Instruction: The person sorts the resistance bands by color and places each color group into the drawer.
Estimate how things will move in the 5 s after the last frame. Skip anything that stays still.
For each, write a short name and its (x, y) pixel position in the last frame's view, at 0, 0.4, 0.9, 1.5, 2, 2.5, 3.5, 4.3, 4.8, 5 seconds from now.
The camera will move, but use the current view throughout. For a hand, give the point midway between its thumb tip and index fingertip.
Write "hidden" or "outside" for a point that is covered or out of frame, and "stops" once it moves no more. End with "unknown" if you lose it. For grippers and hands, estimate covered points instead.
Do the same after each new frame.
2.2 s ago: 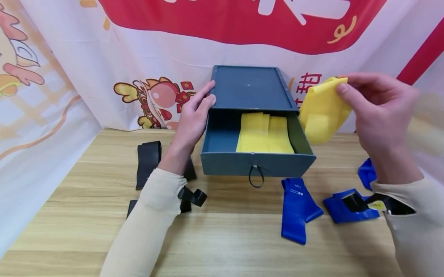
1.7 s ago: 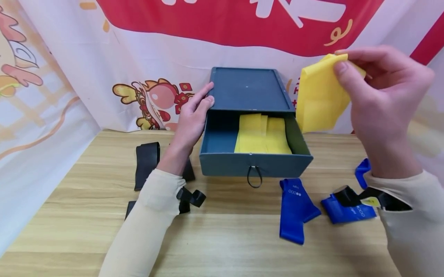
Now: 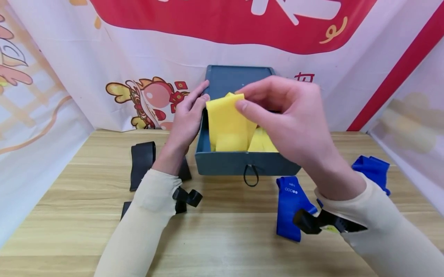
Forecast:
yellow resistance band: (230, 124) (232, 134) (232, 134) (234, 133) (244, 137) (246, 132) stops
dark teal drawer with ring pull: (250, 156) (250, 156) (250, 156) (250, 156) (250, 156) (250, 156) (251, 156) (250, 146) (248, 134) (247, 128)
right hand: (235, 97) (233, 118) (235, 119) (239, 118) (246, 111) (269, 142) (250, 173) (251, 163) (247, 148) (246, 140)

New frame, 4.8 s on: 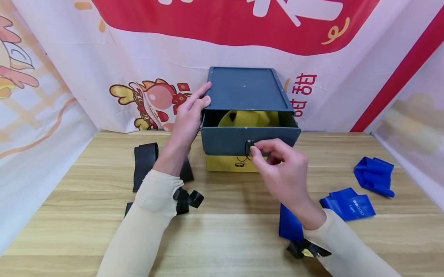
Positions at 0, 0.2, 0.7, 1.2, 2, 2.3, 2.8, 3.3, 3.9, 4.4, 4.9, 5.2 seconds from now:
dark teal drawer with ring pull: (250, 135) (249, 129) (246, 122) stops
dark teal drawer with ring pull: hidden (240, 148) (240, 148) (240, 148) (242, 147) (243, 146) (243, 147) (244, 154) (246, 164) (246, 171) stops
right hand: (249, 149) (248, 141) (246, 131) (247, 140) (242, 152) (244, 153) (245, 154) (247, 165) (248, 181) (247, 192) (246, 193) (272, 174)

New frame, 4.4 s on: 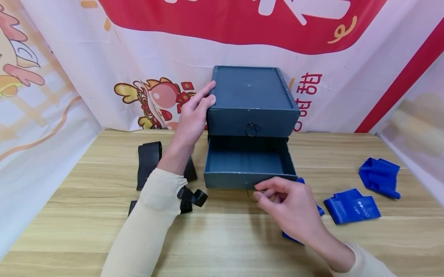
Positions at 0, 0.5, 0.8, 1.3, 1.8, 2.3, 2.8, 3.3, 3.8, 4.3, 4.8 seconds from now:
blue resistance band: (291, 236) (291, 236) (291, 236) (291, 236) (291, 236) (297, 210) (297, 207) (299, 182) (309, 161) (322, 150) (311, 136)
right hand: (252, 192) (251, 193) (277, 174) (302, 153) (292, 175) (291, 181) (295, 178) (305, 158) (320, 144) (340, 119) (332, 97)

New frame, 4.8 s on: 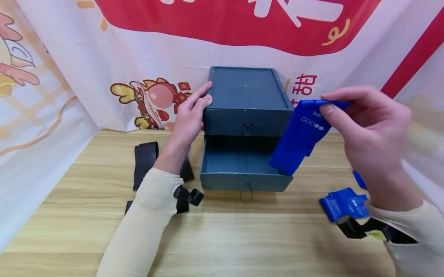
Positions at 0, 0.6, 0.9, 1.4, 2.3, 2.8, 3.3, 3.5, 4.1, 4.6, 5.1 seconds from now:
blue resistance band: (302, 133) (275, 144) (273, 157) (266, 157) (265, 158) stops
blue resistance band: (344, 205) (344, 205) (344, 205) (344, 205) (344, 205) (344, 205) (344, 205) (344, 205) (344, 205) (335, 204) (333, 205)
right hand: (325, 98) (286, 122) (276, 142) (267, 144) (265, 147) (278, 144) (321, 145) (336, 151) (325, 189) (321, 200) (318, 205)

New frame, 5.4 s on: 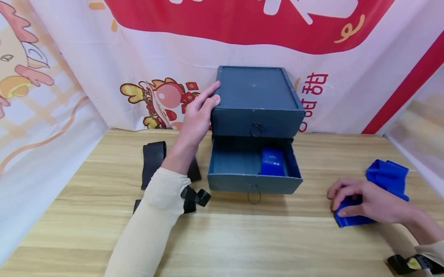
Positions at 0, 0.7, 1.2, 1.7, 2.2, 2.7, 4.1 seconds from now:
blue resistance band: (352, 212) (354, 198) (338, 171) (331, 148) (328, 122) (287, 136) (259, 160)
right hand: (331, 211) (340, 184) (338, 149) (336, 117) (337, 83) (291, 102) (266, 150)

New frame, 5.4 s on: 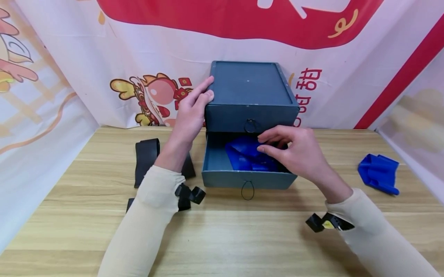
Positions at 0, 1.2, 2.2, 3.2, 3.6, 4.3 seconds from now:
right hand: (256, 144) (347, 135) (381, 146) (379, 155) (376, 159) (380, 163)

